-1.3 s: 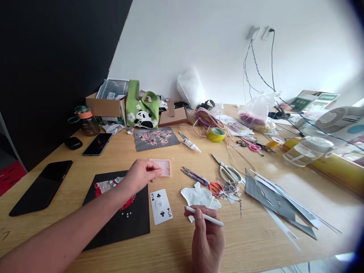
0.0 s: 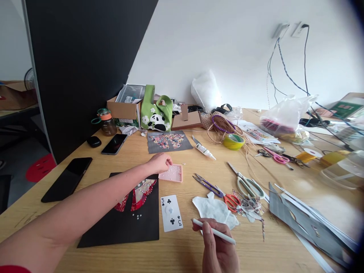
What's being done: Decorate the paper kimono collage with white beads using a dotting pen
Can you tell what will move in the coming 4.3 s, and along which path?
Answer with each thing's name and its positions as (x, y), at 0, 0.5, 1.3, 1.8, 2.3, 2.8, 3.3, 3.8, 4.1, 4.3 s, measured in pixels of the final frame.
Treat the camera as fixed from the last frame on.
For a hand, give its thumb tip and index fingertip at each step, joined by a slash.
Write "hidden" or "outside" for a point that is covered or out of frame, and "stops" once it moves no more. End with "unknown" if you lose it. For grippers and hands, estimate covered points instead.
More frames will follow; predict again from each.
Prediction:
white dotting pen: (213, 231) (213, 229) (180, 166) (178, 166) (178, 167) (176, 167) (174, 167) (148, 195) (146, 197) (146, 198)
left hand: (175, 167)/(173, 163) (173, 166)/(172, 162) (143, 233)/(134, 250) (143, 239)/(134, 252) (140, 228)/(135, 247) (138, 224)/(134, 247) (142, 236)/(134, 254) (143, 262)/(133, 269) stops
right hand: (206, 223)/(204, 227) (205, 222)/(202, 226) (175, 164)/(177, 170) (174, 166)/(176, 171) (174, 166)/(176, 172) (173, 167)/(175, 172) (167, 166)/(171, 171) (142, 194)/(144, 202) (142, 196)/(144, 204) (141, 198)/(143, 205)

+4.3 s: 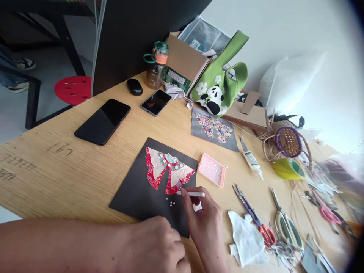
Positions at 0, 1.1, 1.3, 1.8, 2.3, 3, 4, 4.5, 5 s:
white dotting pen: (191, 193) (190, 193) (197, 192) (237, 203) (280, 226) (321, 269) (270, 252) (272, 252) (268, 253)
left hand: (174, 259)/(168, 270) (178, 257)/(166, 269) (178, 258)/(167, 269) outside/(171, 269) outside outside (144, 237)/(154, 223) (151, 239)/(159, 229) (147, 234)/(155, 225)
right hand: (186, 190)/(183, 197) (186, 191)/(183, 197) (192, 189)/(189, 197) (228, 194)/(222, 198) (269, 210)/(266, 214) (303, 248)/(305, 244) (266, 241)/(251, 228) (269, 242)/(252, 228) (268, 245)/(248, 229)

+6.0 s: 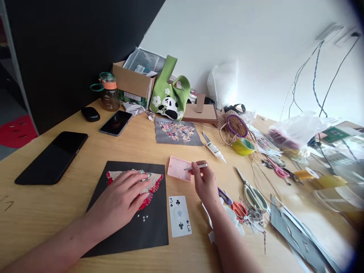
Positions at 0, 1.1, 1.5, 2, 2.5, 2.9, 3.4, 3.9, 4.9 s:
white dotting pen: (195, 168) (192, 165) (191, 165) (200, 177) (194, 210) (193, 211) (191, 210) (191, 210) (197, 209)
left hand: (144, 190)/(152, 183) (144, 188)/(152, 183) (144, 189)/(152, 184) (142, 185)/(149, 179) (143, 185)/(149, 180) (143, 186)/(149, 180) (143, 186)/(149, 180) (143, 186)/(148, 181) (140, 184)/(146, 179)
right hand: (194, 162)/(192, 169) (188, 164)/(189, 169) (186, 163)/(187, 169) (197, 172)/(195, 182) (192, 200)/(191, 216) (189, 204)/(190, 216) (188, 203)/(188, 216) (188, 203)/(188, 215) (193, 201)/(191, 213)

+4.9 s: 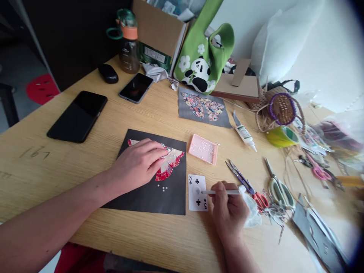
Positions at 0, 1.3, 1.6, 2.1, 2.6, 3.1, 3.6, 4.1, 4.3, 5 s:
white dotting pen: (220, 193) (177, 178) (177, 178) (182, 178) (199, 179) (219, 182) (218, 182) (215, 181) (210, 180) (176, 166)
black paper with red kimono collage: (150, 171) (150, 171) (150, 171) (150, 171) (150, 171) (150, 170) (142, 167) (136, 153) (133, 150) (130, 153)
left hand: (161, 157)/(168, 154) (156, 167)/(167, 161) (156, 168)/(167, 161) (160, 164)/(167, 159) (145, 148)/(155, 136) (127, 146)/(139, 132) (102, 156)/(112, 138) (85, 194)/(103, 170) (83, 198)/(106, 175) (119, 125)/(131, 117)
right hand: (217, 184)/(212, 194) (173, 174)/(172, 179) (174, 174)/(172, 179) (178, 174)/(176, 180) (196, 173)/(192, 178) (217, 175)/(210, 179) (215, 175)/(209, 178) (213, 174)/(206, 179) (208, 173)/(201, 178) (173, 156)/(169, 171)

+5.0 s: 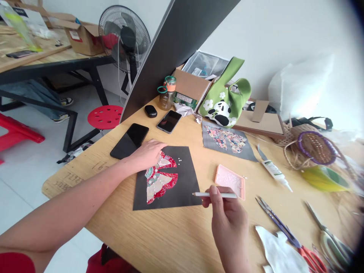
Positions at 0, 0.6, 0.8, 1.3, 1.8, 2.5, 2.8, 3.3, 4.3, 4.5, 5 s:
white dotting pen: (214, 195) (189, 165) (187, 166) (186, 166) (186, 166) (185, 166) (185, 167) (185, 167) (202, 172) (261, 179) (249, 181)
black paper with red kimono collage: (166, 176) (166, 191) stops
left hand: (159, 151)/(167, 145) (161, 157)/(169, 155) (160, 158)/(169, 156) (160, 158)/(168, 155) (160, 158)/(168, 156) (159, 158)/(168, 155) (159, 159)/(168, 155) (159, 158)/(168, 154) (159, 156)/(167, 151) stops
right hand: (213, 186)/(205, 199) (186, 160)/(186, 168) (185, 161)/(184, 170) (183, 161)/(183, 170) (183, 162)/(183, 170) (183, 162)/(183, 170) (182, 162)/(183, 171) (183, 162)/(183, 170) (202, 165)/(200, 175) (254, 170)/(247, 179) (244, 175)/(242, 184)

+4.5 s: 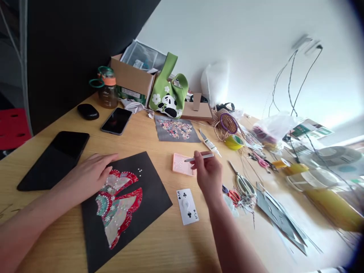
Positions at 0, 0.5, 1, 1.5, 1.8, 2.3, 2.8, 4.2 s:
white dotting pen: (198, 158) (195, 161) (192, 161) (191, 161) (195, 161) (206, 197) (203, 200) (203, 197)
right hand: (193, 153)/(191, 161) (191, 158)/(191, 165) (189, 158)/(190, 164) (188, 159)/(189, 165) (193, 156)/(193, 164) (204, 188)/(201, 201) (199, 193)/(200, 207) (200, 190)/(197, 206)

